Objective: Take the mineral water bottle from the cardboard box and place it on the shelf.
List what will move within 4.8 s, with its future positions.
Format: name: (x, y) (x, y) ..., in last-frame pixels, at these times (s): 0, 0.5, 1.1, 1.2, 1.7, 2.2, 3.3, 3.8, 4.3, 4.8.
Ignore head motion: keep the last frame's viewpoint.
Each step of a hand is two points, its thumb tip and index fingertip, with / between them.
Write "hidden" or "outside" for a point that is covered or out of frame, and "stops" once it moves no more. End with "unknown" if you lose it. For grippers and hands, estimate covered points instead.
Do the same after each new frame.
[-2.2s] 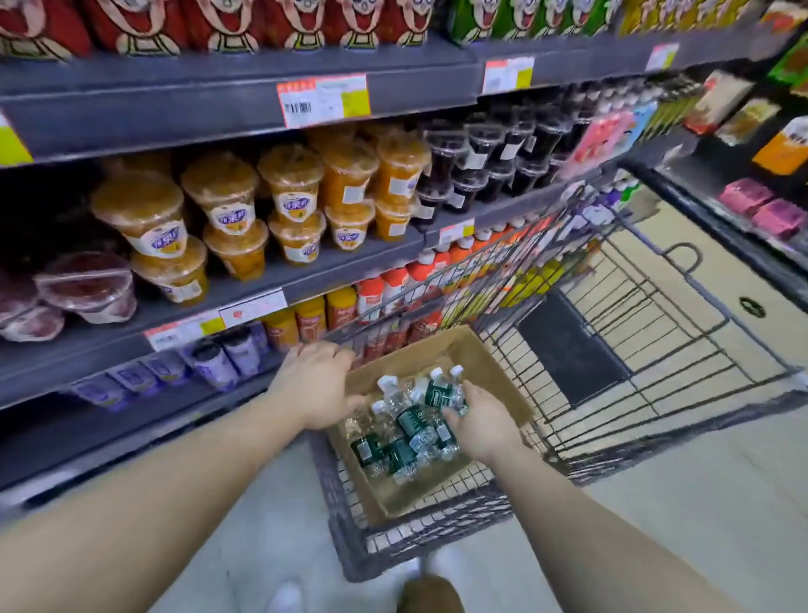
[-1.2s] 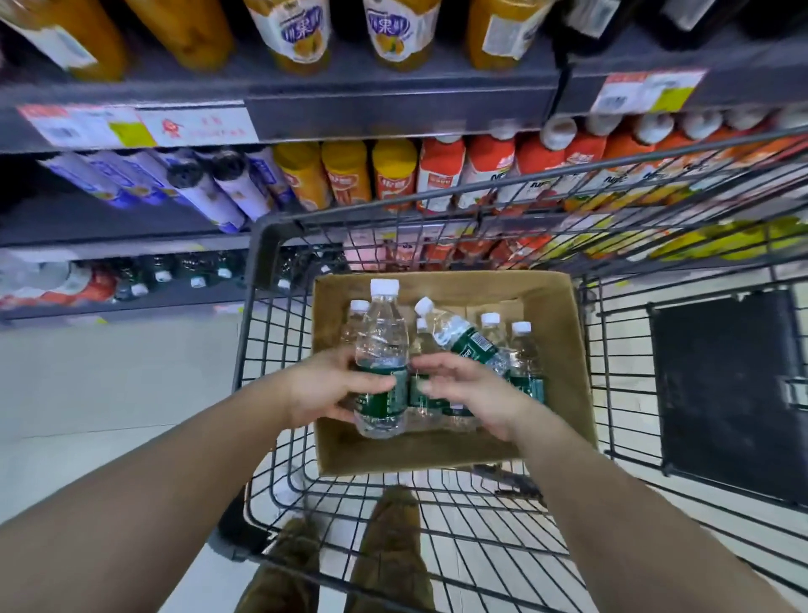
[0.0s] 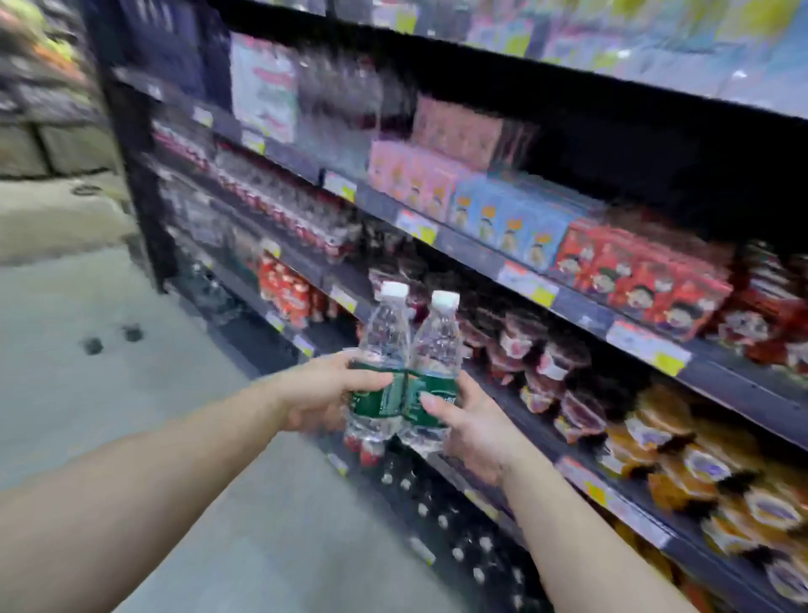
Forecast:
small green-label water bottle: (380, 364) (54, 165) (98, 77) (112, 66) (175, 52) (187, 59) (194, 67) (199, 61) (243, 74) (244, 75)
small green-label water bottle: (433, 373) (74, 154) (105, 58) (123, 56) (155, 28) (193, 51) (178, 33) outside stops
left hand: (396, 390)/(386, 374) (64, 185)/(70, 173) (108, 91)/(105, 81) (118, 74)/(121, 72) (171, 59)/(179, 53) (184, 70)/(193, 62) (192, 78)/(204, 71) (203, 80)/(216, 71) (199, 80)/(216, 66) (195, 83)/(211, 69)
right hand: (412, 400)/(429, 372) (69, 182)/(105, 180) (103, 80)/(137, 84) (127, 85)/(154, 81) (190, 67)/(208, 62) (226, 90)/(250, 93) (234, 70)/(255, 57) (191, 53)/(215, 41) (244, 73)/(261, 61) (244, 71)/(264, 60)

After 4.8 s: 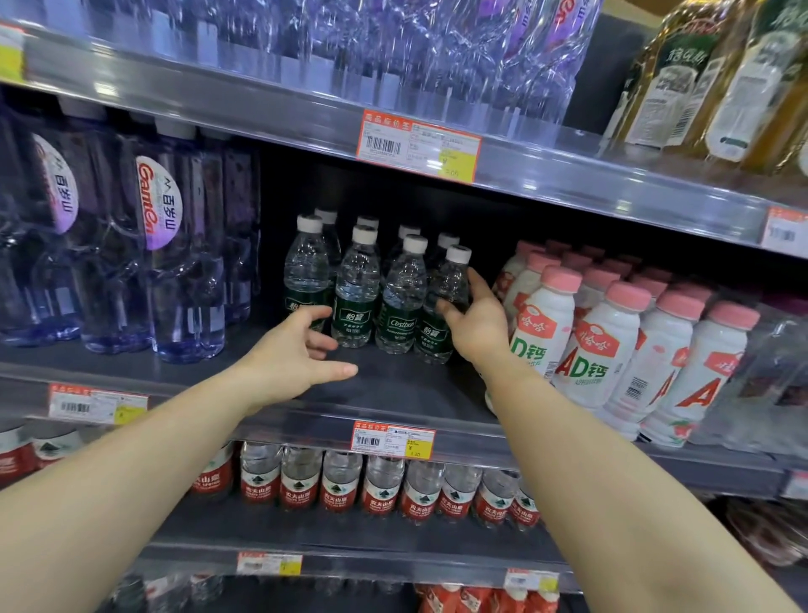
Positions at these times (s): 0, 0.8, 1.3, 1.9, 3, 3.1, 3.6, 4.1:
small green-label water bottle: (443, 307) (464, 311) stops
left hand: (357, 366)/(331, 305) (485, 430)/(446, 382) outside outside outside outside outside outside
right hand: (440, 299)/(468, 268) (520, 425)/(522, 368) outside outside outside outside outside outside

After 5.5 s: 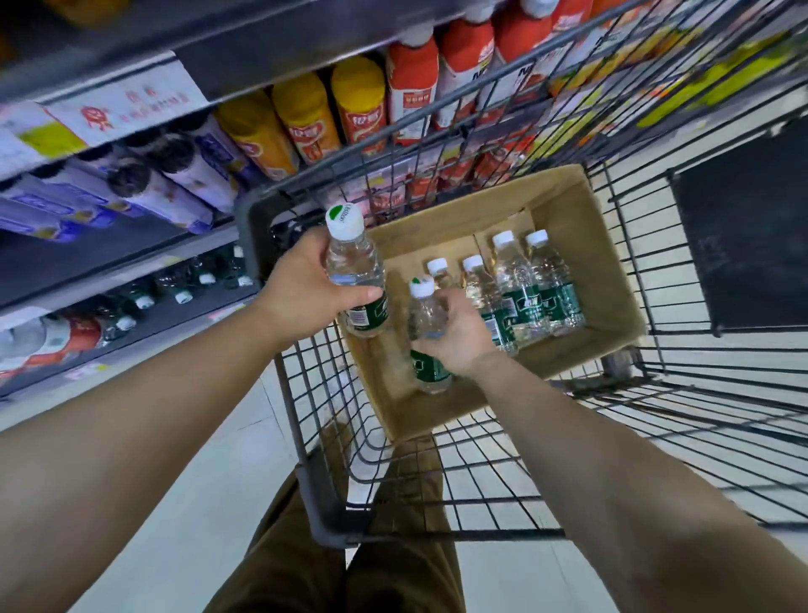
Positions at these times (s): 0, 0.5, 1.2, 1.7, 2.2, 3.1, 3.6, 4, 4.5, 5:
small green-label water bottle: (356, 274) outside hidden hidden hidden hidden hidden hidden hidden hidden
small green-label water bottle: (429, 336) (211, 349) hidden hidden hidden hidden hidden hidden hidden hidden
left hand: (378, 290)/(353, 239) outside unknown
right hand: (414, 345)/(433, 299) (201, 393)/(155, 247) unknown

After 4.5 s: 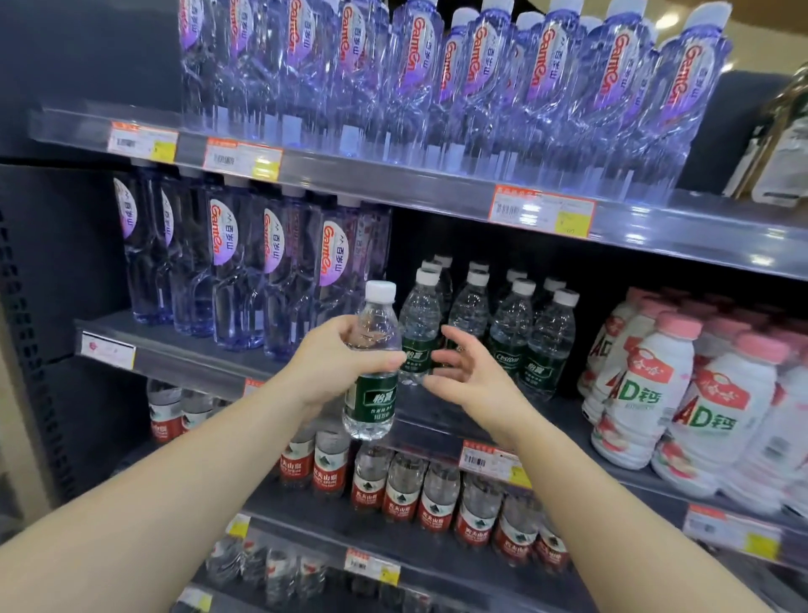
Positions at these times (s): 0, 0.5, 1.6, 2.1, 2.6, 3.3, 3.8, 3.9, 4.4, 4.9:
small green-label water bottle: (372, 361) (474, 351) (458, 337) stops
left hand: (406, 360)/(386, 330) (431, 361)/(408, 319) (464, 394)/(434, 354) outside unknown
right hand: (420, 374)/(442, 323) (454, 373)/(492, 340) (490, 387)/(522, 350) outside unknown

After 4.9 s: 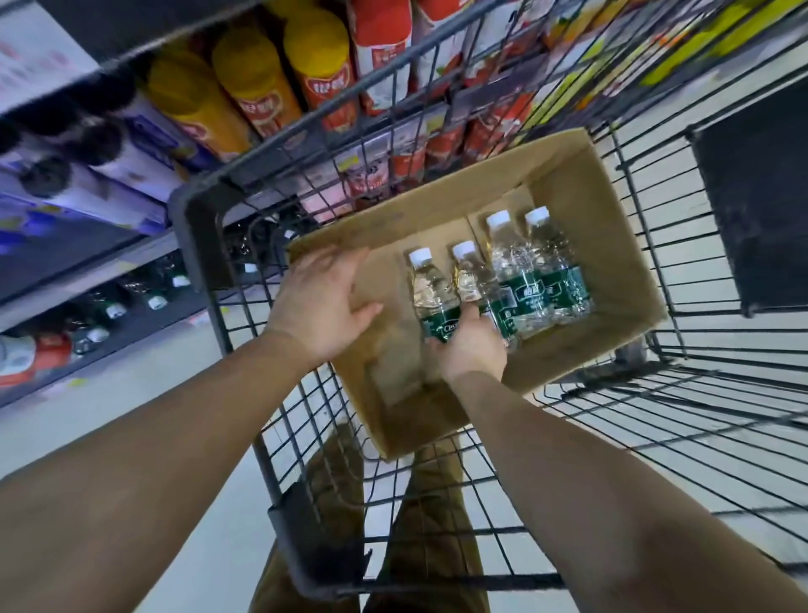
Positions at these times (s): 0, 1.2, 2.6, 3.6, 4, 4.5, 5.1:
small green-label water bottle: (436, 303) (381, 295) hidden hidden hidden hidden hidden
left hand: (383, 300)/(364, 240) (423, 319)/(396, 283) unknown
right hand: (430, 334)/(466, 311) (463, 328)/(500, 294) unknown

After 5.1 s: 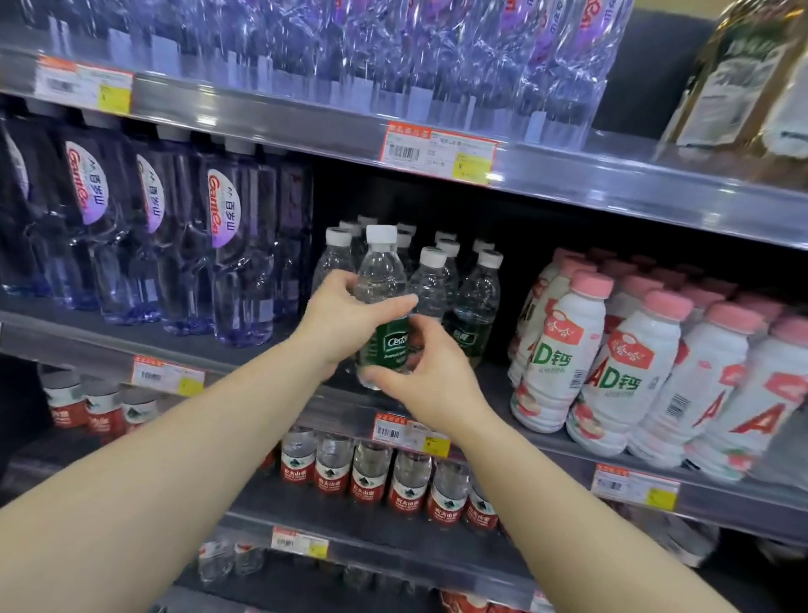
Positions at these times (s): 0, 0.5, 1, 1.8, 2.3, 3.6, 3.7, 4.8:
small green-label water bottle: (381, 307) (478, 327) (470, 328) (468, 321) (470, 321) hidden hidden hidden
left hand: (416, 297)/(367, 280) (439, 284)/(432, 298) (378, 300)/(377, 313) (381, 333)/(382, 342) (408, 340)/(404, 352) outside outside outside
right hand: (365, 366)/(401, 315) (451, 346)/(492, 324) (428, 356)/(483, 339) (441, 357)/(474, 339) (451, 365)/(477, 344) unknown

